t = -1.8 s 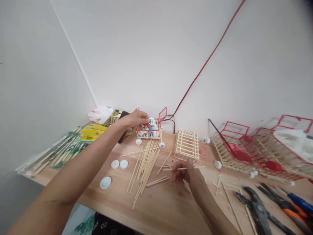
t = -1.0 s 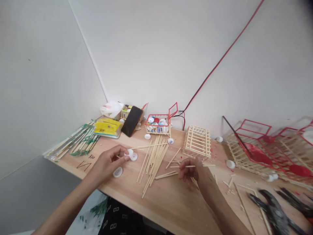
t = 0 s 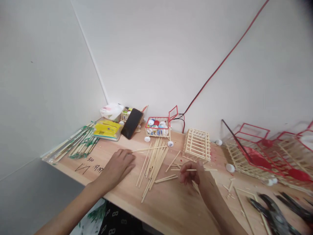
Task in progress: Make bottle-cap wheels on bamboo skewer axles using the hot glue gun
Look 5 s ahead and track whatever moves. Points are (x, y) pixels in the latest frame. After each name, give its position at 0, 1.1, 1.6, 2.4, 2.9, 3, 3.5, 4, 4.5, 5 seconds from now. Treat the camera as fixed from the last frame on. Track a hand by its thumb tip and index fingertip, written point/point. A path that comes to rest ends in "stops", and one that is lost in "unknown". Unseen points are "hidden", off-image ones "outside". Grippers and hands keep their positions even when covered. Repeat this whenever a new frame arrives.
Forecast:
bamboo skewer: (194, 170) (226, 166) (227, 166) (222, 163) (214, 165) (215, 164) (231, 199) (205, 192) (177, 194) (169, 161)
left hand: (134, 164)/(135, 161) (183, 208)/(186, 210) (176, 179)/(175, 180) (181, 161)/(186, 164) (177, 159)/(180, 160) (177, 161)/(181, 162) (178, 164)/(179, 166) (177, 166)/(177, 168) (182, 174)/(191, 171) (180, 164)/(185, 164)
right hand: (198, 160)/(182, 173) (238, 157)/(211, 163) (239, 158)/(211, 164) (236, 156)/(207, 159) (218, 155)/(200, 167) (219, 154)/(201, 165) (222, 187)/(215, 178) (213, 186)/(206, 177) (184, 180)/(183, 179) (242, 195)/(234, 189)

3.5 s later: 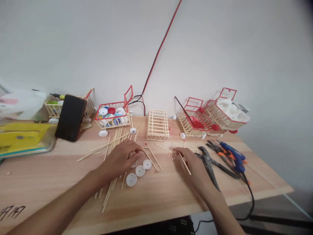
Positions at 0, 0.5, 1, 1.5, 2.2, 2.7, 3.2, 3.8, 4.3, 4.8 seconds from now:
bamboo skewer: (185, 164) (167, 167) (142, 188) (129, 157) (112, 144) (119, 157) (117, 157) (120, 207) outside outside
blue hot glue gun: (235, 155) (235, 155) (235, 155) (235, 155) (235, 155) (267, 153) (209, 142) (193, 148) (177, 153) (176, 152)
left hand: (141, 153)/(143, 155) (140, 155)/(142, 157) (146, 163)/(154, 157) (142, 155)/(147, 152) (133, 142)/(138, 140) (133, 145)/(139, 144) (134, 144)/(138, 141) (152, 164)/(159, 159) (223, 183)/(216, 178) (206, 180)/(205, 177)
right hand: (179, 157)/(174, 151) (173, 159)/(167, 154) (148, 169)/(147, 169) (192, 160)/(187, 156) (231, 155)/(241, 163) (258, 158)/(256, 161) (206, 153)/(210, 146) (189, 156)/(192, 154) (191, 173)/(180, 162) (185, 167)/(175, 169)

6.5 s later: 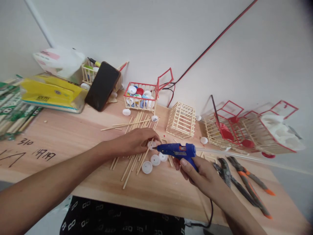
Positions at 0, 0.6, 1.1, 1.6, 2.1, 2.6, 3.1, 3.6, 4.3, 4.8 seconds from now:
right hand: (181, 160)/(179, 170) (178, 160)/(182, 169) (179, 160)/(185, 170) (180, 159)/(189, 173) (180, 159)/(189, 173) (181, 159)/(187, 171) (181, 160)/(189, 171) (180, 161)/(188, 173) (182, 160)/(184, 164) (182, 162)/(187, 169)

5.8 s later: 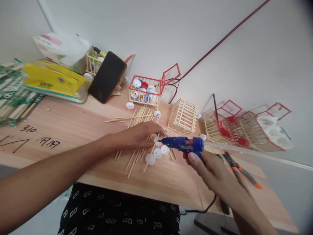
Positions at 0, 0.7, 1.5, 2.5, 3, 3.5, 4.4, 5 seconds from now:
right hand: (188, 154)/(189, 163) (186, 152)/(192, 164) (187, 155)/(191, 164) (185, 153)/(197, 166) stops

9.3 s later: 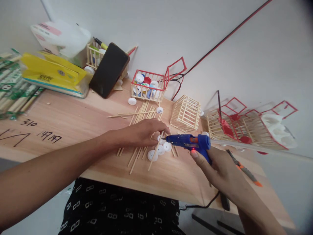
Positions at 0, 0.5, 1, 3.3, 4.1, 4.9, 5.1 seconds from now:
bamboo skewer: (156, 151) (156, 152) (156, 152) (162, 147) (167, 152) (189, 130) (188, 130)
blue hot glue gun: (193, 142) (192, 143) (191, 144) (252, 176) (258, 177) stops
left hand: (160, 142)/(172, 136) (160, 141)/(171, 136) (159, 141)/(171, 136) (162, 138)/(172, 129) (165, 141)/(173, 127) (166, 139)/(175, 124) (166, 139)/(175, 124)
right hand: (191, 152)/(202, 165) (190, 153)/(202, 166) (189, 154)/(199, 165) (259, 173)/(263, 189) (166, 147)/(161, 147) (187, 128)/(179, 129) (186, 128)/(178, 130)

